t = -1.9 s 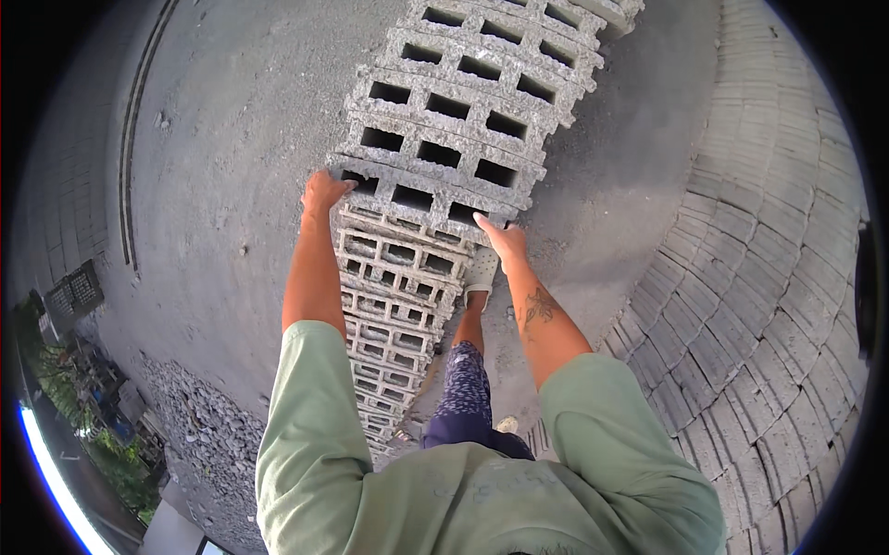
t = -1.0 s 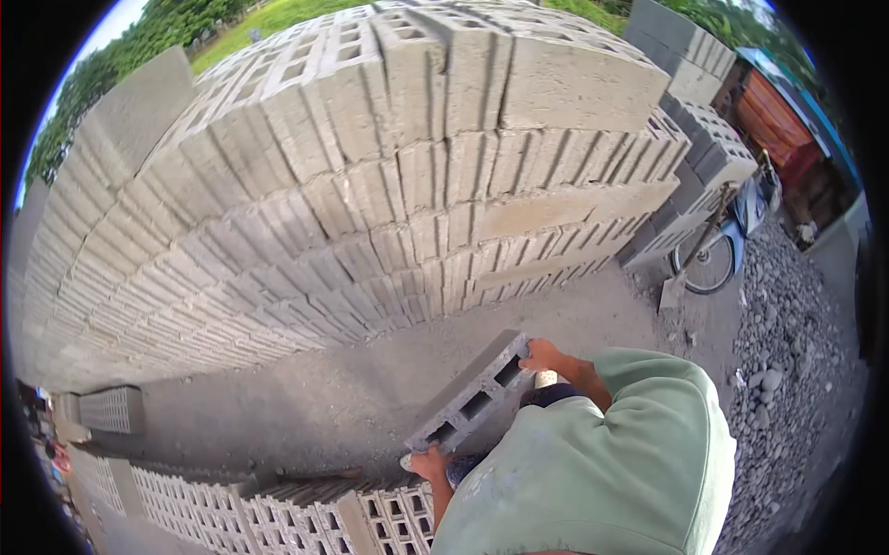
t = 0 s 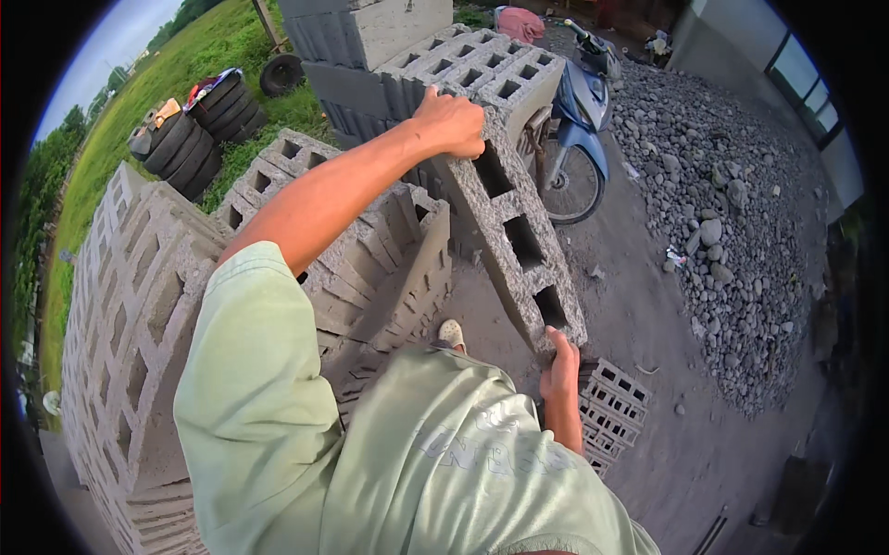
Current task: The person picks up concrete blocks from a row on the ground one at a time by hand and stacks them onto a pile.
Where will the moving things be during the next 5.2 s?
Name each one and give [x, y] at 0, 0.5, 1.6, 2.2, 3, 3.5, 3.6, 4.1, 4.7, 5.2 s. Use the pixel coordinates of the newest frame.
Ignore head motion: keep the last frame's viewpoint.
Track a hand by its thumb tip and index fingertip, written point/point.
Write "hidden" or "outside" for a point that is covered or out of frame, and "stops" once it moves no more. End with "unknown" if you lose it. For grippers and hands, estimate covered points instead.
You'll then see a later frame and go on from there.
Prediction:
gray hollow concrete block: [517, 239] [378, 183] [348, 208] [348, 172] hidden hidden hidden hidden hidden hidden
left hand: [466, 148]/[455, 139] [326, 139]/[316, 133] [341, 157]/[329, 146] [370, 252]/[348, 252] [509, 465]/[510, 466] [545, 515]/[547, 512] [553, 497]/[555, 493] outside outside outside
right hand: [554, 330]/[549, 333] [469, 218]/[466, 213] [445, 218]/[417, 176] [415, 137]/[392, 137] [439, 296]/[440, 292] [363, 442]/[367, 437] [364, 443]/[369, 434] outside outside outside

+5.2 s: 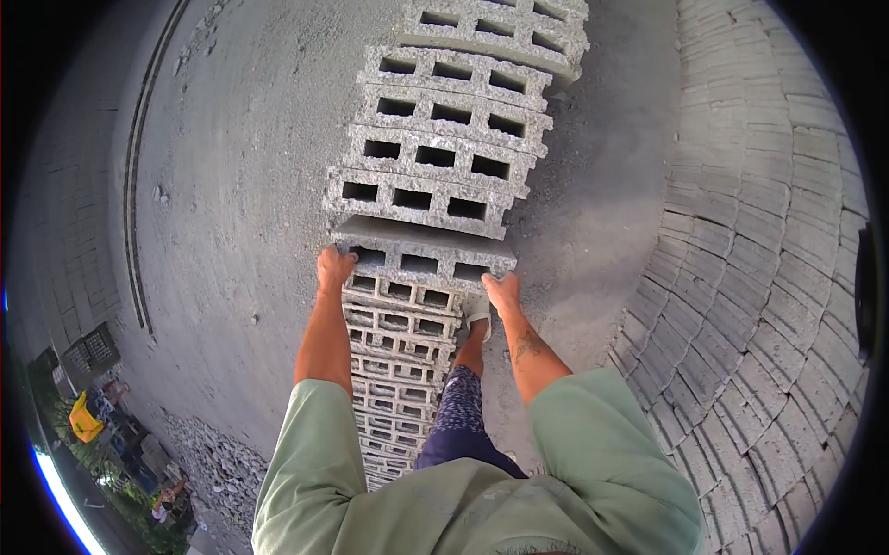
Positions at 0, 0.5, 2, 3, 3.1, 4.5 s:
gray hollow concrete block: [418, 258] [532, 417] outside outside outside outside
left hand: [356, 255]/[339, 254] [482, 380]/[469, 362] outside outside outside outside
right hand: [486, 275]/[501, 280] [546, 458]/[548, 458] outside outside outside outside

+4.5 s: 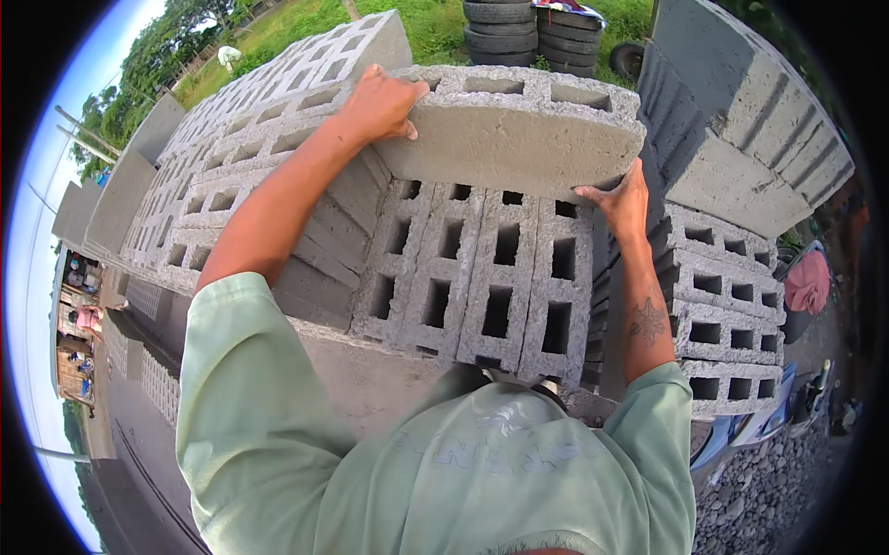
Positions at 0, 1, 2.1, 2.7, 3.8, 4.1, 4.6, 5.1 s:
gray hollow concrete block: [220, 449] [220, 449] [220, 449] [220, 449] [233, 445] [245, 421] [283, 432] [330, 517]
left hand: [411, 130]/[416, 94] [346, 391]/[331, 375] [323, 506]/[326, 508] [271, 476]/[277, 480] [237, 471]/[240, 478] [243, 445]/[248, 452] [260, 410]/[256, 407] [337, 446]/[337, 426]
right hand: [584, 188]/[617, 157] [597, 300]/[588, 285] [225, 366]/[230, 365] [202, 387]/[210, 386] [238, 419]/[243, 413] [258, 398]/[264, 389] [321, 466]/[333, 475] outside

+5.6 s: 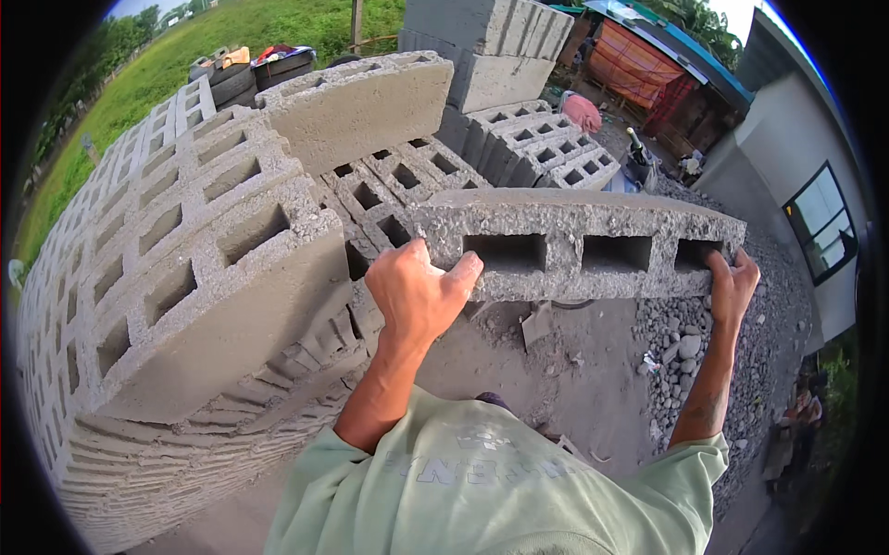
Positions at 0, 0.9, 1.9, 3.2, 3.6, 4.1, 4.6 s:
gray hollow concrete block: [583, 250] [497, 132] [418, 102] [393, 138] stops
left hand: [470, 259]/[430, 278] [399, 135]/[358, 156] [326, 148]/[322, 111] [486, 235]/[480, 235] [410, 535]/[404, 535] outside outside
right hand: [714, 253]/[715, 254] [537, 93]/[535, 113] [461, 145]/[479, 124] [540, 72]/[523, 66] [482, 124]/[455, 124] outside outside

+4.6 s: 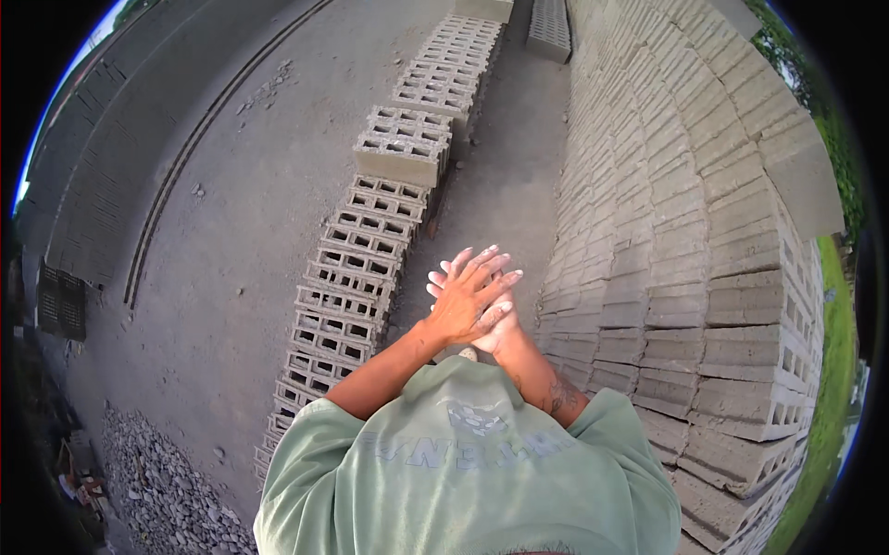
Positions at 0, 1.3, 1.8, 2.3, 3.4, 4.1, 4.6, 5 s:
gray hollow concrete block: [397, 157] [399, 172] [460, 248] [470, 421] outside outside outside outside
left hand: [510, 308]/[520, 280] [364, 165]/[354, 166] [426, 224]/[418, 217] [514, 368]/[525, 354] outside outside outside outside
right hand: [503, 270]/[454, 275] [434, 181]/[443, 189] [483, 287]/[494, 304] [413, 463]/[398, 469] outside outside outside outside

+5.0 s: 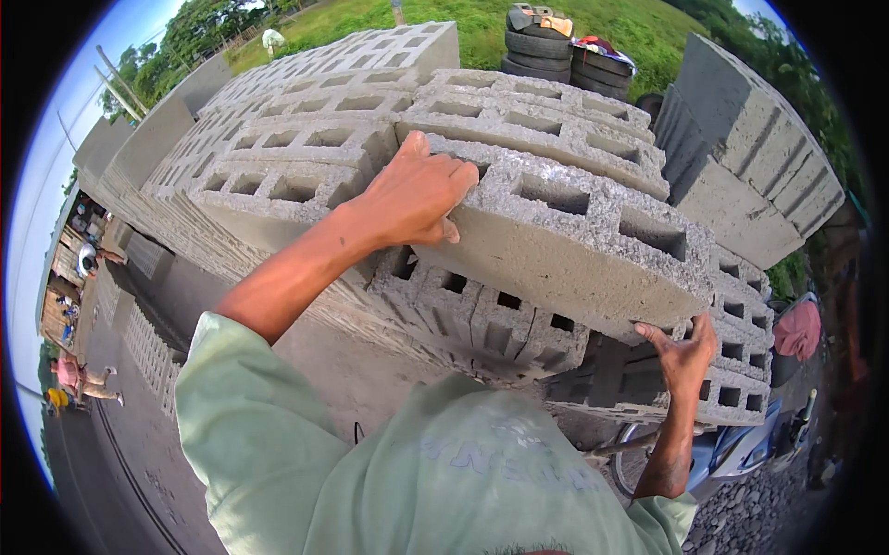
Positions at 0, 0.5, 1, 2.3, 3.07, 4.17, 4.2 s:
gray hollow concrete block: [556, 233] [532, 204] [518, 208] stops
gray hollow concrete block: [184, 394] [184, 394] [184, 394] [184, 394] [184, 394] [209, 383] [212, 378]
left hand: [450, 231]/[454, 190] [431, 209]/[440, 162] [386, 421]/[366, 408] [274, 465]/[277, 467] [241, 446]/[245, 450] [202, 408]/[204, 414] [205, 404]/[208, 409]
right hand: [642, 328]/[681, 297] [621, 292]/[656, 256] [689, 312]/[707, 267] [230, 282]/[243, 299] [183, 326]/[194, 332] [220, 360]/[227, 355] [223, 357]/[231, 351]

